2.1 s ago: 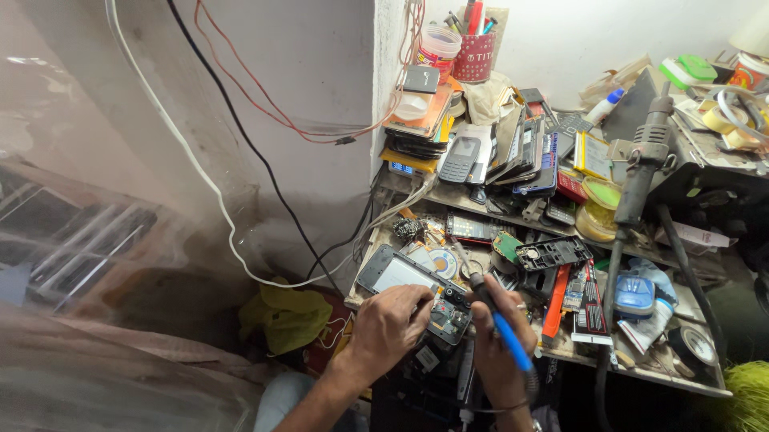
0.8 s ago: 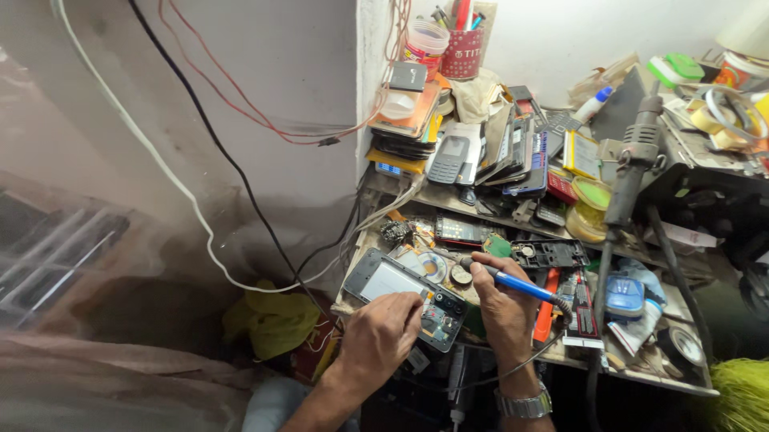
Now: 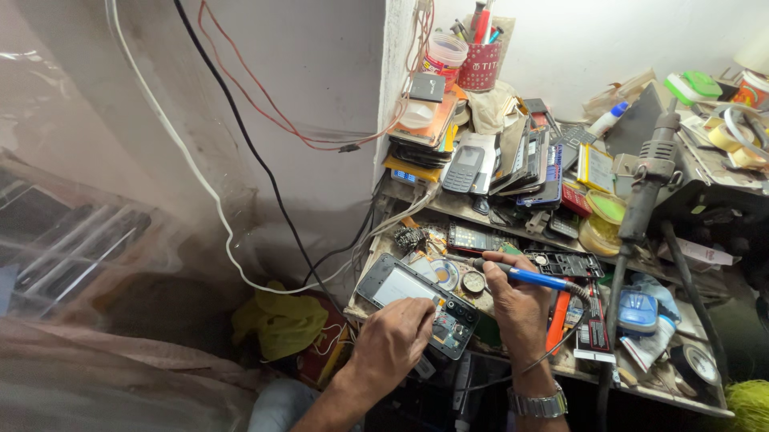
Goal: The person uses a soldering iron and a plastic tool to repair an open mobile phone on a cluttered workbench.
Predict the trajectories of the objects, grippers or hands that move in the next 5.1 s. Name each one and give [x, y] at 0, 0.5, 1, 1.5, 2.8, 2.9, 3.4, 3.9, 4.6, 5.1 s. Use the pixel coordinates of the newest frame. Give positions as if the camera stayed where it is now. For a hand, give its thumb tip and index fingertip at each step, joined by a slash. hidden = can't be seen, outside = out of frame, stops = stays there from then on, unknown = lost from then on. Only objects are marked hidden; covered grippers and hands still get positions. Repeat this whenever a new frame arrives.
blue-handled soldering iron: [512, 272] [512, 272] [527, 281] [549, 385] [521, 396] stops
right hand: [487, 265]/[486, 257] [486, 265]/[484, 258] [503, 270]/[502, 258] [545, 366]/[538, 357] [501, 378]/[507, 363] [502, 379]/[506, 365] [497, 378]/[501, 365] [498, 379]/[504, 367] [505, 377]/[510, 363] [506, 376]/[508, 364]

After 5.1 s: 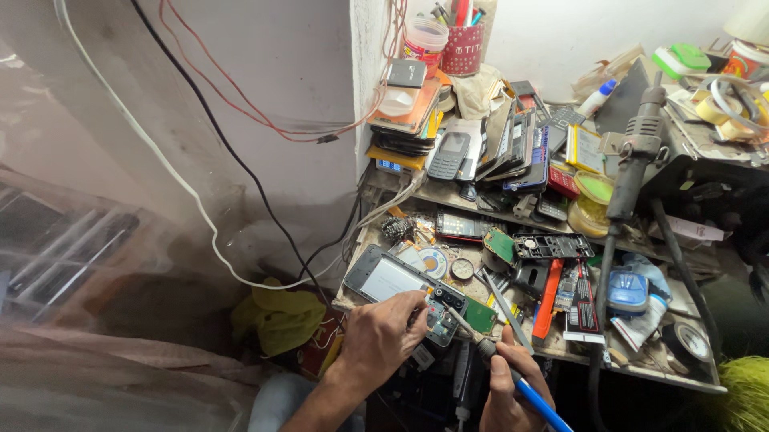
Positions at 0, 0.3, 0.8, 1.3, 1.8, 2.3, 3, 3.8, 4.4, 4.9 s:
blue-handled soldering iron: [514, 377] [516, 376] [522, 376] [520, 377] [520, 378] [520, 378] [507, 389] [515, 386] [509, 392] [454, 353]
left hand: [431, 310]/[423, 298] [425, 312]/[421, 297] [420, 321]/[418, 302] [414, 335]/[412, 300] [414, 345]/[418, 327] [417, 335]/[412, 323] [413, 331]/[410, 325] [414, 331]/[410, 325] [414, 336]/[409, 331] [419, 339]/[418, 330]
right hand: [498, 361]/[500, 349] [503, 362]/[503, 350] [506, 361]/[506, 346] [505, 362]/[505, 346] [504, 361]/[505, 347] [501, 362]/[507, 346] [484, 375]/[487, 359] [496, 372]/[497, 355] [489, 379]/[492, 361] [431, 336]/[438, 326]

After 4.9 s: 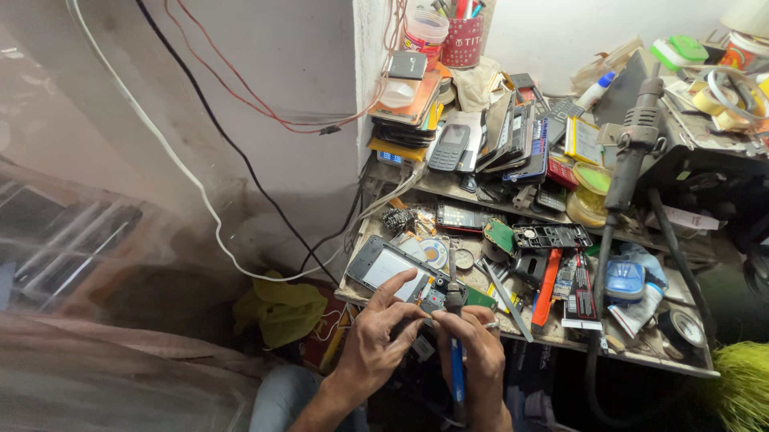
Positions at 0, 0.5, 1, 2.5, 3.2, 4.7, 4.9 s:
blue-handled soldering iron: [457, 336] [491, 347] [525, 376] [511, 372] stops
right hand: [434, 321]/[441, 310] [473, 325]/[489, 317] [512, 366]/[518, 332] [492, 357]/[488, 337] [499, 356]/[495, 337] [493, 352]/[489, 334] [494, 351]/[488, 333]

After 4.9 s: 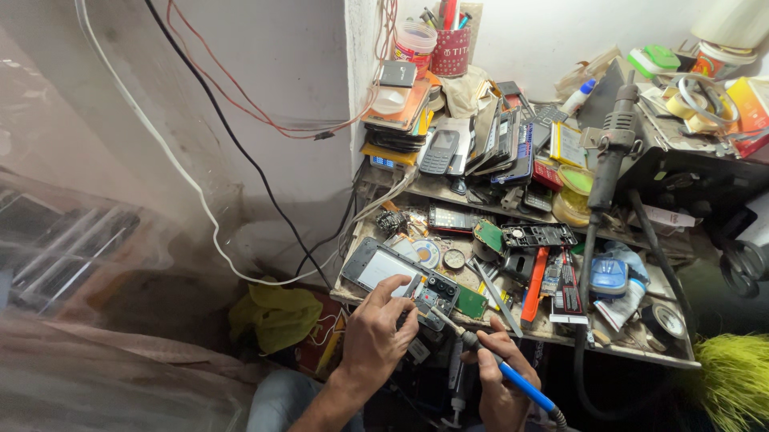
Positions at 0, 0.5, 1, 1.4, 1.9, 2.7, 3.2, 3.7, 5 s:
blue-handled soldering iron: [500, 365] [501, 364] [500, 364] [499, 364] [501, 364] [503, 361] [504, 360] [503, 357] [462, 362]
left hand: [415, 309]/[410, 307] [415, 309]/[409, 306] [414, 308]/[408, 307] [414, 308]/[408, 307] [414, 307]/[408, 305] [415, 308]/[408, 305] [416, 310]/[409, 303] [414, 311]/[409, 306] outside
right hand: [483, 349]/[477, 332] [484, 349]/[479, 331] [482, 348]/[477, 332] [483, 349]/[477, 332] [485, 349]/[481, 330] [488, 352]/[488, 334] [490, 347]/[489, 329] [490, 345]/[491, 322] [437, 345]/[447, 324]

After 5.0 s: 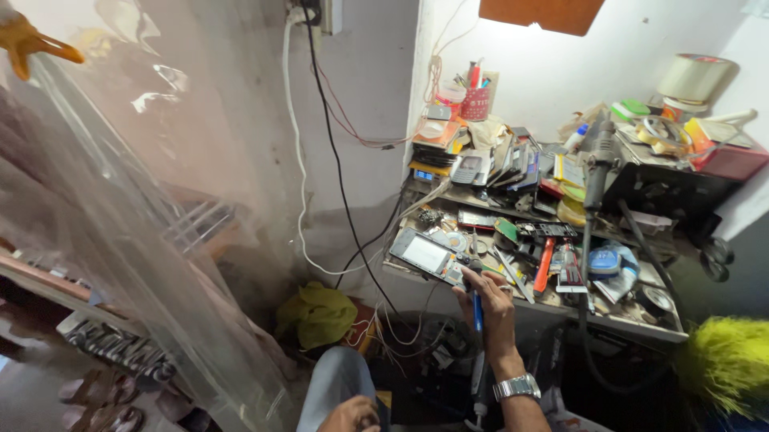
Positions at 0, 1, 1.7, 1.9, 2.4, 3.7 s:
left hand: [380, 413]/[380, 414] [409, 329]/[408, 324] [433, 282]/[428, 287] [431, 284]/[429, 286] [427, 272]/[424, 278] [428, 259]/[427, 253]
right hand: [456, 289]/[464, 267] [450, 285]/[461, 263] [451, 286]/[462, 263] [450, 287]/[460, 264] [449, 284]/[461, 260] [461, 271]/[467, 253]

